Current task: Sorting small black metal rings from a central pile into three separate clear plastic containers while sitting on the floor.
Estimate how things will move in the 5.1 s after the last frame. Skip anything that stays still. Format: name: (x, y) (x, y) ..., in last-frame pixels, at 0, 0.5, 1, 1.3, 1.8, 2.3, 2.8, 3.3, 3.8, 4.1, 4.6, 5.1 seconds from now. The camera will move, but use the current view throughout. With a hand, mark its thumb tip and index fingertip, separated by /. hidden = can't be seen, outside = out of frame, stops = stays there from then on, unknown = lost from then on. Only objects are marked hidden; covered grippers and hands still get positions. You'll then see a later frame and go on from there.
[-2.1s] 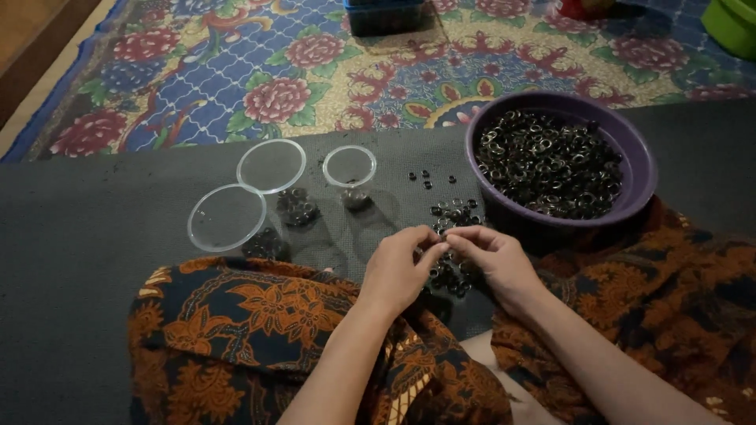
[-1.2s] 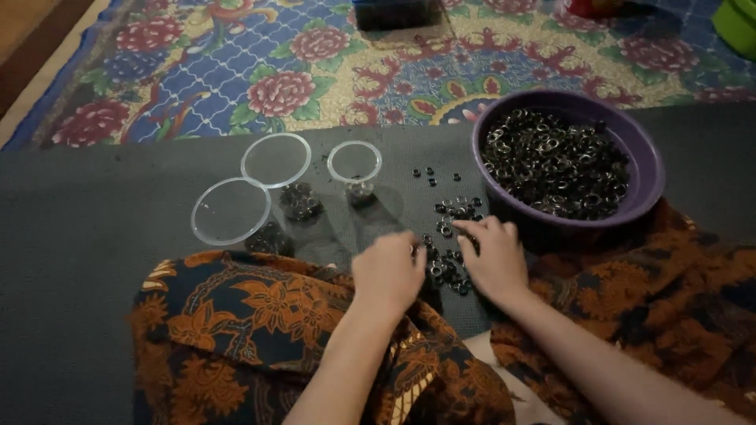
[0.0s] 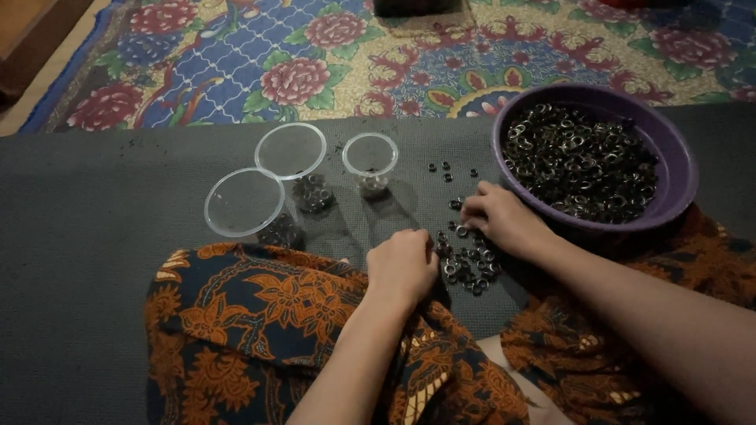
small black metal ring: hidden hidden (463, 240) (457, 241) (466, 244) (463, 239) (382, 140) hidden hidden hidden hidden hidden
left hand: (428, 254)/(424, 252) (429, 254)/(424, 256) (442, 250)/(438, 249) (449, 236)/(451, 237) (455, 241)/(456, 244) (456, 240)/(454, 240) (381, 143)/(380, 147) (440, 238)/(443, 209) (438, 241)/(437, 237) (438, 239)/(436, 238) (437, 243)/(438, 238) (436, 242)/(437, 245)
right hand: (470, 228)/(469, 224) (459, 235)/(457, 226) (472, 246)/(471, 244) (465, 250)/(466, 247) (475, 252)/(476, 238) (471, 243)/(471, 234) (490, 229)/(489, 220) (476, 220)/(480, 187) (472, 235)/(471, 220) (464, 219)/(467, 192) (476, 236)/(475, 226) (476, 244)/(475, 228)

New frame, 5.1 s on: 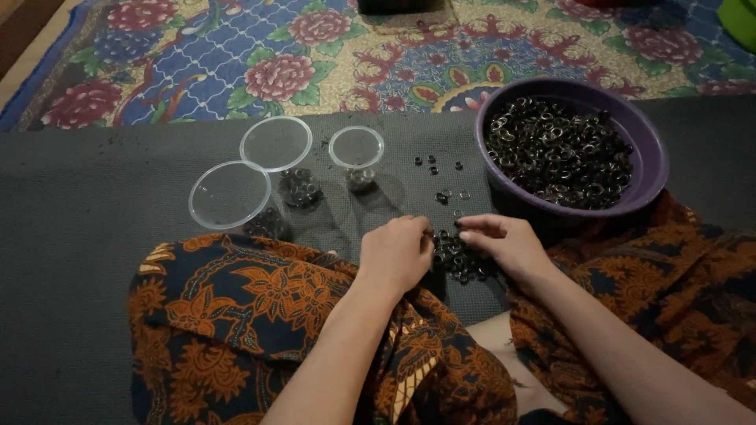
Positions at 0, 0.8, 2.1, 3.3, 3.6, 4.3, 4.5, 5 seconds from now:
small black metal ring: (457, 224) (449, 227) (453, 221) (423, 200) (367, 126) hidden hidden hidden
left hand: (424, 236)/(424, 239) (441, 228)/(440, 234) (454, 220)/(451, 222) (418, 206)/(423, 193) (362, 141)/(367, 123) (453, 228)/(442, 219) (446, 230)/(444, 225) (411, 229)/(410, 229)
right hand: (462, 238)/(461, 223) (450, 239)/(448, 219) (455, 229)/(456, 214) (486, 216)/(485, 208) (463, 242)/(462, 226) (462, 223)/(458, 222) (457, 222)/(453, 226) (467, 230)/(463, 213)

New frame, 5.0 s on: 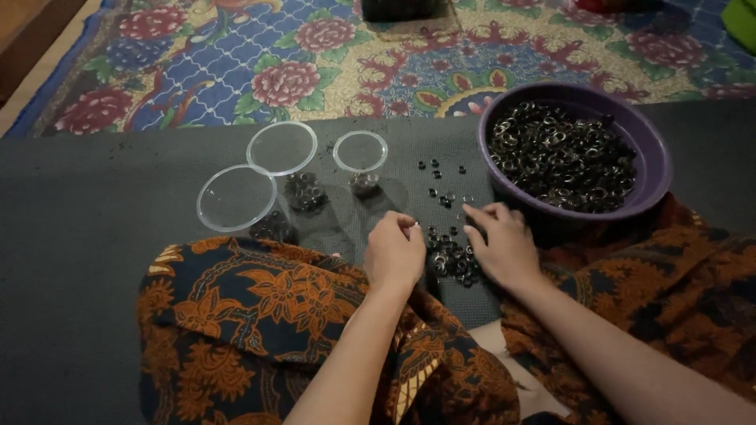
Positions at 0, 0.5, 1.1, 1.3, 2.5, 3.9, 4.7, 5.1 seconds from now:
small shiny metal ring: (468, 199) (468, 199) (467, 201) (467, 199) (448, 217) hidden hidden hidden
left hand: (413, 229)/(412, 229) (434, 247)/(425, 235) (424, 229)/(422, 222) (434, 227)/(424, 223) (443, 214)/(437, 211) (429, 265)/(434, 254) (431, 262)/(430, 249) (427, 248)/(431, 249)
right hand: (469, 230)/(465, 213) (474, 212)/(471, 210) (471, 210)/(470, 205) (474, 210)/(469, 205) (451, 219)/(450, 220) (448, 282)/(454, 258) (468, 256)/(471, 251) (462, 265)/(469, 259)

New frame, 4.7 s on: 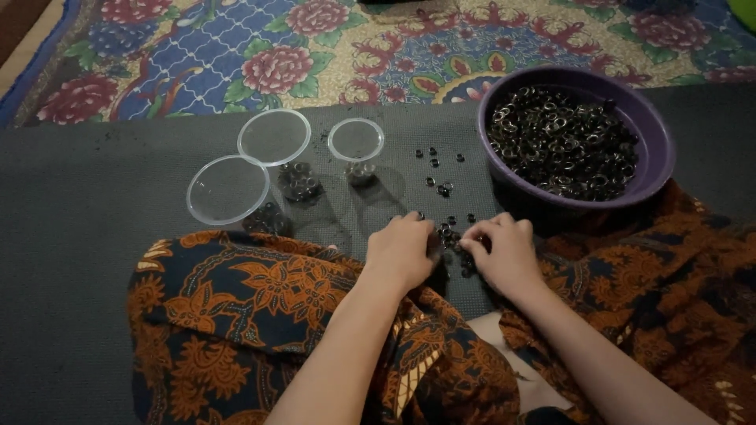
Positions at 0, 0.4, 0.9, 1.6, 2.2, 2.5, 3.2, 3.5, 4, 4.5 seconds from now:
left hand: (428, 255)/(428, 241) (424, 240)/(429, 241) (430, 229)/(432, 238) (440, 235)/(434, 234) (441, 227)/(435, 229) (441, 231)/(437, 229) (443, 235)/(440, 232) (442, 234)/(439, 232) (444, 220)/(445, 222) (458, 222)/(459, 220)
right hand: (466, 248)/(469, 243) (460, 257)/(467, 251) (481, 248)/(478, 229) (495, 216)/(492, 216) (482, 245)/(485, 235) (485, 251)/(490, 250) (502, 248)/(497, 237) (491, 247)/(486, 237) (470, 230)/(476, 226) (472, 220)/(473, 215)

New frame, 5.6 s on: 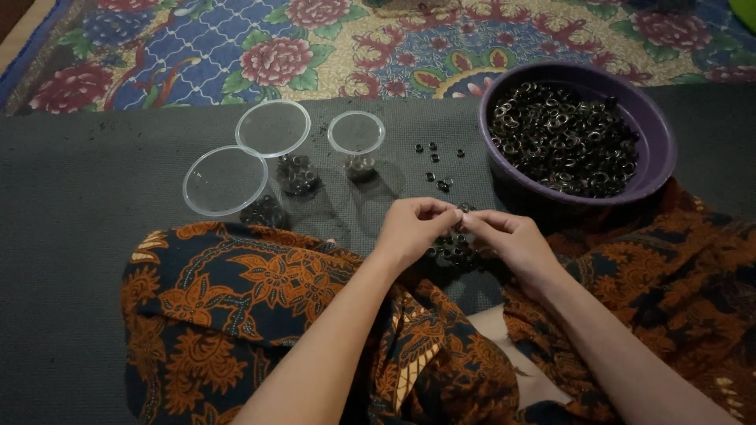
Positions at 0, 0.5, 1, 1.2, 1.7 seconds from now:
small black metal ring: (463, 210) (359, 111) hidden hidden hidden
left hand: (457, 217)/(457, 214) (350, 119)/(349, 120) (436, 236)/(418, 205) (413, 255)/(419, 227) (421, 225)/(414, 218)
right hand: (467, 221)/(464, 219) (504, 208)/(496, 204) (482, 234)/(489, 220) (446, 270)/(461, 233) (503, 214)/(499, 202)

